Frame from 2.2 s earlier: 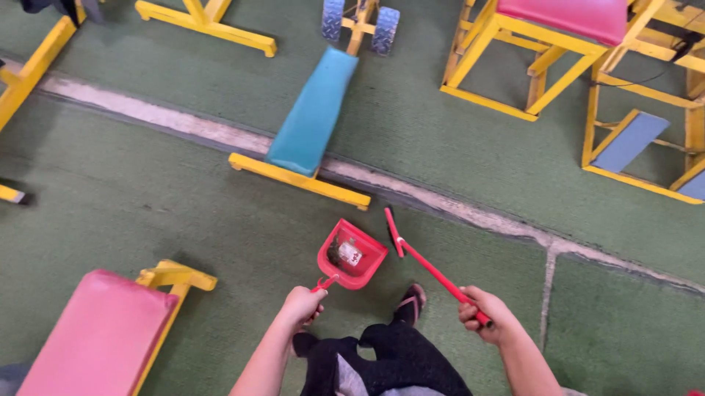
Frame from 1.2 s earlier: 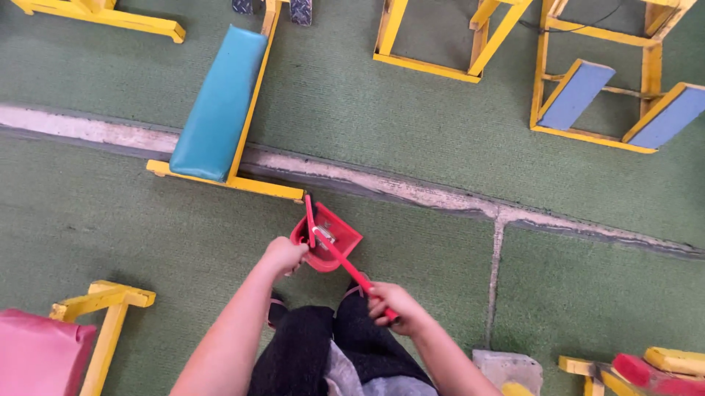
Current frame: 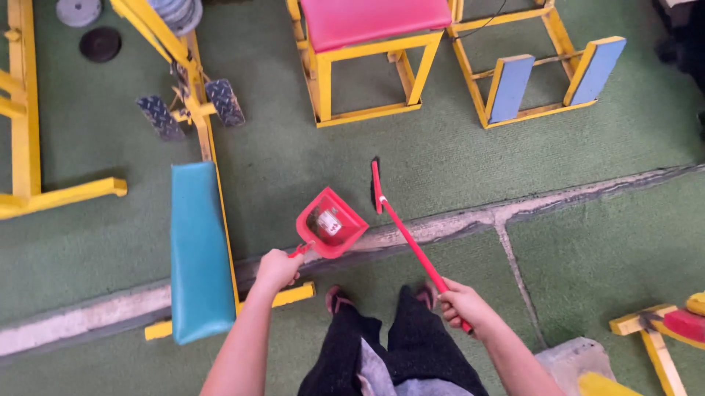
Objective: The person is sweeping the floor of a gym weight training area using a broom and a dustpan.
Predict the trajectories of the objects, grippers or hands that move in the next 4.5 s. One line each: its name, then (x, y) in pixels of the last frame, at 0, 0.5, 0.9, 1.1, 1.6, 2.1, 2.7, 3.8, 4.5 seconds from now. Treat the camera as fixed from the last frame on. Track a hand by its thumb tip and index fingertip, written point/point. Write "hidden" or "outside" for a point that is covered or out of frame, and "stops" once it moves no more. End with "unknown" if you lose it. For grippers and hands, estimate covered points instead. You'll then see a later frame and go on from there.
red long-handled dustpan: (331, 223) (356, 211) (370, 184) (373, 183) (376, 167) (365, 161) (342, 166) (308, 178) (361, 182)
red broom with black bristles: (410, 241) (502, 222) (443, 196) (392, 220) (500, 150) (411, 171) (464, 166) (369, 192) (454, 165)
left hand: (301, 255)/(295, 272) (334, 239)/(326, 253) (365, 211)/(351, 215) (371, 207)/(358, 211) (348, 196)/(341, 210) (355, 180)/(345, 195) (305, 189)/(296, 202) (289, 192)/(283, 205) (347, 199)/(341, 217)
right hand: (442, 295)/(436, 273) (513, 264)/(509, 259) (435, 239)/(435, 239) (404, 261)/(400, 258) (550, 178)/(536, 171) (424, 210)/(410, 203) (503, 201)/(493, 190) (404, 233)/(395, 222) (458, 198)/(457, 199)

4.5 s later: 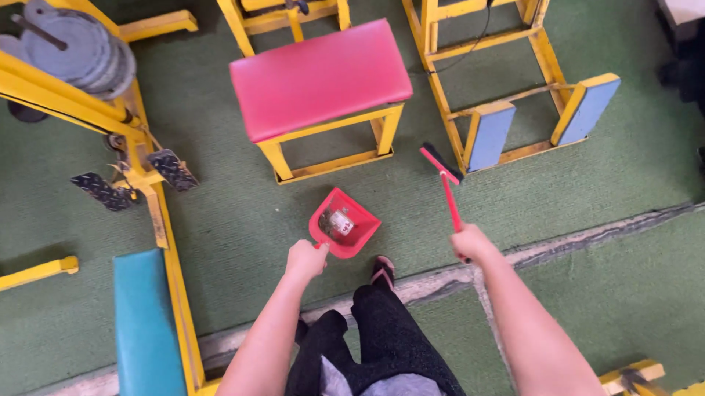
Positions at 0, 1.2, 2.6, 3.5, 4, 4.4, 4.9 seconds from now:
red long-handled dustpan: (344, 223) (378, 196) (373, 189) (266, 228) (239, 222) (257, 222) (243, 233)
red broom with black bristles: (451, 200) (436, 214) (443, 185) (434, 225) (269, 245) (303, 220) (308, 168)
left hand: (327, 244)/(320, 263) (375, 207)/(363, 214) (371, 207)/(360, 213) (236, 253)/(232, 271) (230, 237)/(227, 244) (225, 257)/(225, 276) (233, 261)/(240, 279)
right hand: (453, 240)/(451, 239) (476, 261)/(463, 247) (441, 228)/(441, 228) (446, 231)/(447, 233) (281, 281)/(278, 272) (343, 247)/(332, 238) (328, 200)/(334, 202)

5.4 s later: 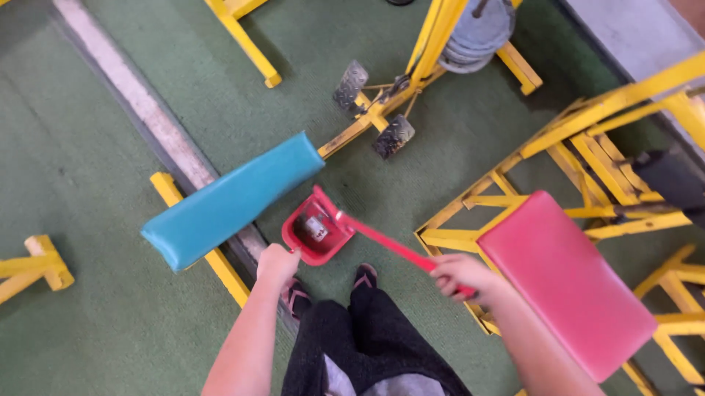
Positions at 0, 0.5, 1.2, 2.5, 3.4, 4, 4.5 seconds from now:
red long-handled dustpan: (317, 229) (320, 225) (313, 217) (296, 220) (263, 229) (277, 231) (299, 222)
red broom with black bristles: (380, 239) (343, 252) (369, 209) (375, 246) (323, 251) (326, 255) (362, 240)
left hand: (299, 248)/(288, 261) (302, 243)/(293, 249) (290, 241)/(280, 257) (292, 235)/(286, 246) (259, 240)/(255, 256) (263, 246)/(260, 254) (274, 245)/(268, 263)
right hand: (433, 273)/(424, 258) (382, 284)/(375, 284) (368, 259)/(377, 246) (425, 288)/(416, 269) (361, 307)/(359, 286) (331, 305)/(334, 296) (384, 280)/(387, 281)

